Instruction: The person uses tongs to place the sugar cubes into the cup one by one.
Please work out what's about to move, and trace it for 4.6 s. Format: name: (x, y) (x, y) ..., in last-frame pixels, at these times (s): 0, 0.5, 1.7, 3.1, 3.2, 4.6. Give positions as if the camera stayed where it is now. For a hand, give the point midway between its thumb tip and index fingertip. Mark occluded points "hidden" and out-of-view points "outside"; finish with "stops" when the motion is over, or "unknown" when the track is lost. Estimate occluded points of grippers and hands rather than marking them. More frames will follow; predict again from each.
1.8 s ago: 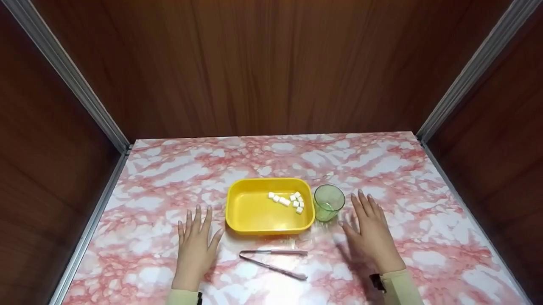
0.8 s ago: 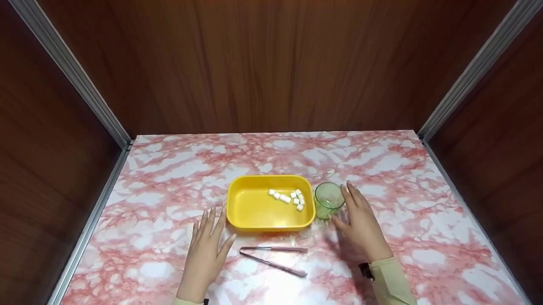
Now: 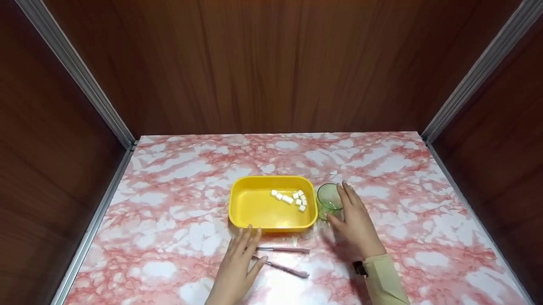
left hand: (268, 241) (282, 251) (280, 255) (287, 252) stops

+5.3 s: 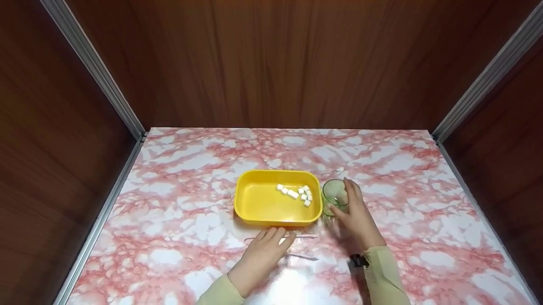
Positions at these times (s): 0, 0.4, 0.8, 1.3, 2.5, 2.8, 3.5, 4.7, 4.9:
metal tongs with pink tips: (283, 246) (283, 237) (271, 220) (262, 202) (259, 182) (259, 179) stops
left hand: (291, 241) (287, 234) (276, 216) (269, 198) (267, 180) stops

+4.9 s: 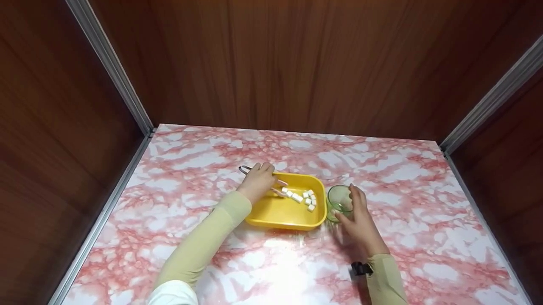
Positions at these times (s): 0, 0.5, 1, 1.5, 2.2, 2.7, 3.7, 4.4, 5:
metal tongs with pink tips: (264, 179) (263, 180) (264, 179) (263, 180) (262, 182) (261, 181) (260, 181) (267, 180) (276, 175)
white sugar cube: (285, 191) (285, 191) (285, 191) (284, 191) (284, 191) (284, 191) (284, 191) (292, 188) (304, 184)
left hand: (276, 181) (276, 181) (276, 181) (275, 183) (274, 184) (274, 183) (272, 183) (279, 181) (288, 175)

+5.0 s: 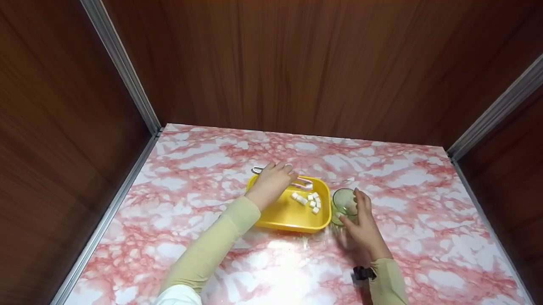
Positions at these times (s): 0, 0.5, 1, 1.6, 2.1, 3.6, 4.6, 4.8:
metal tongs with pink tips: (282, 177) (299, 178) (310, 182) (315, 185) (317, 187) (315, 188) (303, 184) (299, 183)
white sugar cube: (309, 186) (327, 188) (339, 194) (344, 196) (344, 198) hidden hidden hidden
left hand: (293, 177) (311, 177) (323, 182) (327, 185) (328, 187) (326, 190) (313, 183) (310, 182)

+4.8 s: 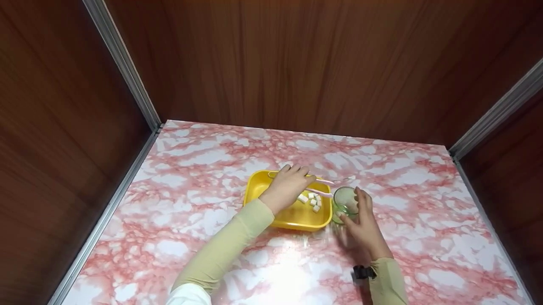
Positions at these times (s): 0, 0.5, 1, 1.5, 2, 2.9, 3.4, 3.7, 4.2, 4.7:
metal tongs with pink tips: (300, 181) (290, 182) (282, 182) (276, 184) stops
left hand: (311, 180) (299, 182) (293, 182) (285, 183) stops

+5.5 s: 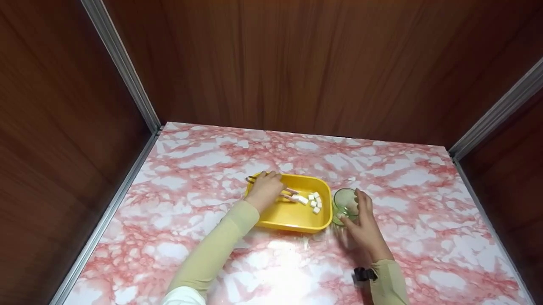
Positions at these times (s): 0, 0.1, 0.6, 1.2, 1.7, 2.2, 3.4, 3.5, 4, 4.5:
metal tongs with pink tips: (272, 186) (273, 186) (271, 185) (273, 185) (277, 183) (283, 182) (310, 185) (311, 185) (316, 187) (316, 189)
white sugar cube: (295, 197) (296, 196) (294, 195) (298, 194) (302, 193) (309, 191) (337, 196) (338, 196) (344, 200) (345, 201)
left hand: (283, 189) (283, 188) (282, 188) (284, 186) (288, 185) (293, 184) (319, 186) (320, 186) (326, 188) (327, 189)

